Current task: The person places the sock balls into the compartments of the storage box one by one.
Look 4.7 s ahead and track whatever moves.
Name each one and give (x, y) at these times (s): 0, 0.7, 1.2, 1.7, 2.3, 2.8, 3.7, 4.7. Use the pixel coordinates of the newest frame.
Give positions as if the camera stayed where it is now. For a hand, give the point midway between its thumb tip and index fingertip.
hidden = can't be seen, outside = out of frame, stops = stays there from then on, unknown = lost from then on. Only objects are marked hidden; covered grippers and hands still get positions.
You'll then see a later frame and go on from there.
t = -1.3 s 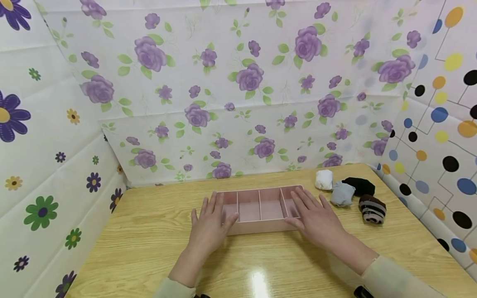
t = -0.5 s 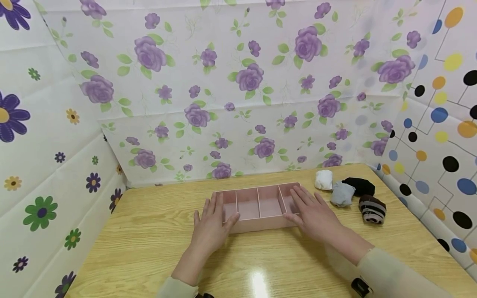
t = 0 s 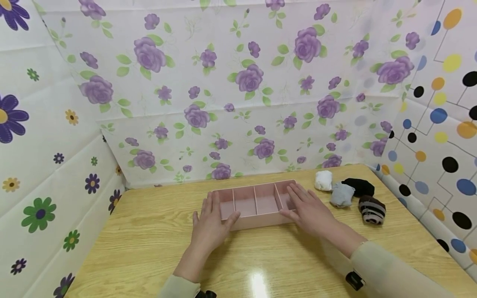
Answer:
right hand: (281, 197) (280, 196) (287, 192) (304, 182) (313, 177) (315, 177) (315, 177) (308, 176)

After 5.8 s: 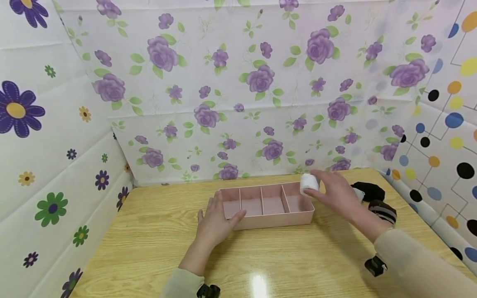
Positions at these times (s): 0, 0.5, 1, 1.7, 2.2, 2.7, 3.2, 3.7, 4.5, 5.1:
white sock ball: (309, 185) (300, 191) (296, 197) (296, 203) stops
light gray sock ball: (358, 195) (358, 195) (358, 195) (358, 195) (358, 195) (358, 195) (358, 195) (358, 195) (349, 199) (348, 200)
right hand: (302, 180) (294, 187) (289, 192) (292, 190) (301, 185) (313, 184) (323, 187) (332, 188) (338, 194) (338, 196)

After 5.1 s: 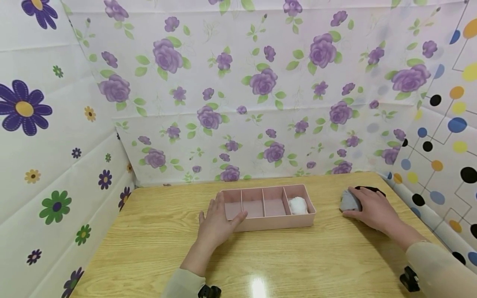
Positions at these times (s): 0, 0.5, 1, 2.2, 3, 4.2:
light gray sock ball: (351, 201) (350, 201) (350, 200) (331, 187) (296, 191) (274, 207)
right hand: (339, 199) (340, 200) (340, 198) (321, 186) (288, 187) (274, 194)

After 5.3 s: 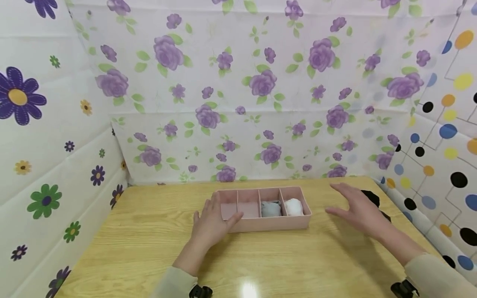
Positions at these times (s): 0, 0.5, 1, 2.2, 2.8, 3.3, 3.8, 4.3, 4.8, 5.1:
brown striped sock ball: (385, 218) (385, 218) (385, 218) (375, 219) (374, 221) (363, 213) (332, 197) (304, 191) (275, 188) (264, 191)
right hand: (322, 195) (344, 203) (359, 210) (365, 214) (364, 216) (350, 207) (322, 193) (296, 187) (269, 184) (258, 184)

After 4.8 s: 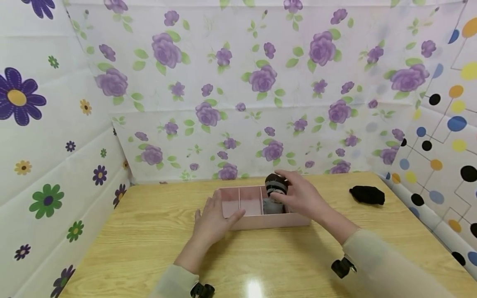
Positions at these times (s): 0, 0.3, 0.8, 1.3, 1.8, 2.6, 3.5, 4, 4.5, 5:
brown striped sock ball: (277, 185) (266, 188) (255, 192) (251, 205) stops
right hand: (270, 182) (259, 182) (249, 184) (252, 187) (277, 184) (317, 180) (349, 184) (355, 188) (358, 194) (356, 196)

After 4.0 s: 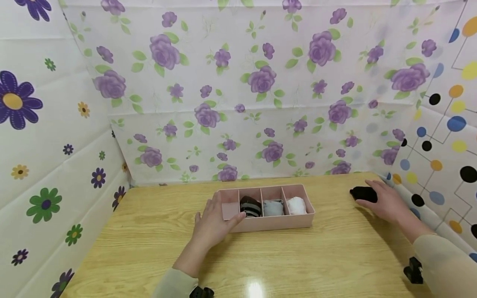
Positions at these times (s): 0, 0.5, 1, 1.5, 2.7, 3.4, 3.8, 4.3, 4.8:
black sock ball: (364, 195) (366, 196) (363, 200) (363, 203) (361, 202) (360, 202) (359, 193) (338, 187) (318, 182)
right hand: (356, 189) (358, 194) (356, 197) (353, 200) (349, 195) (348, 199) (344, 189) (324, 185) (310, 181)

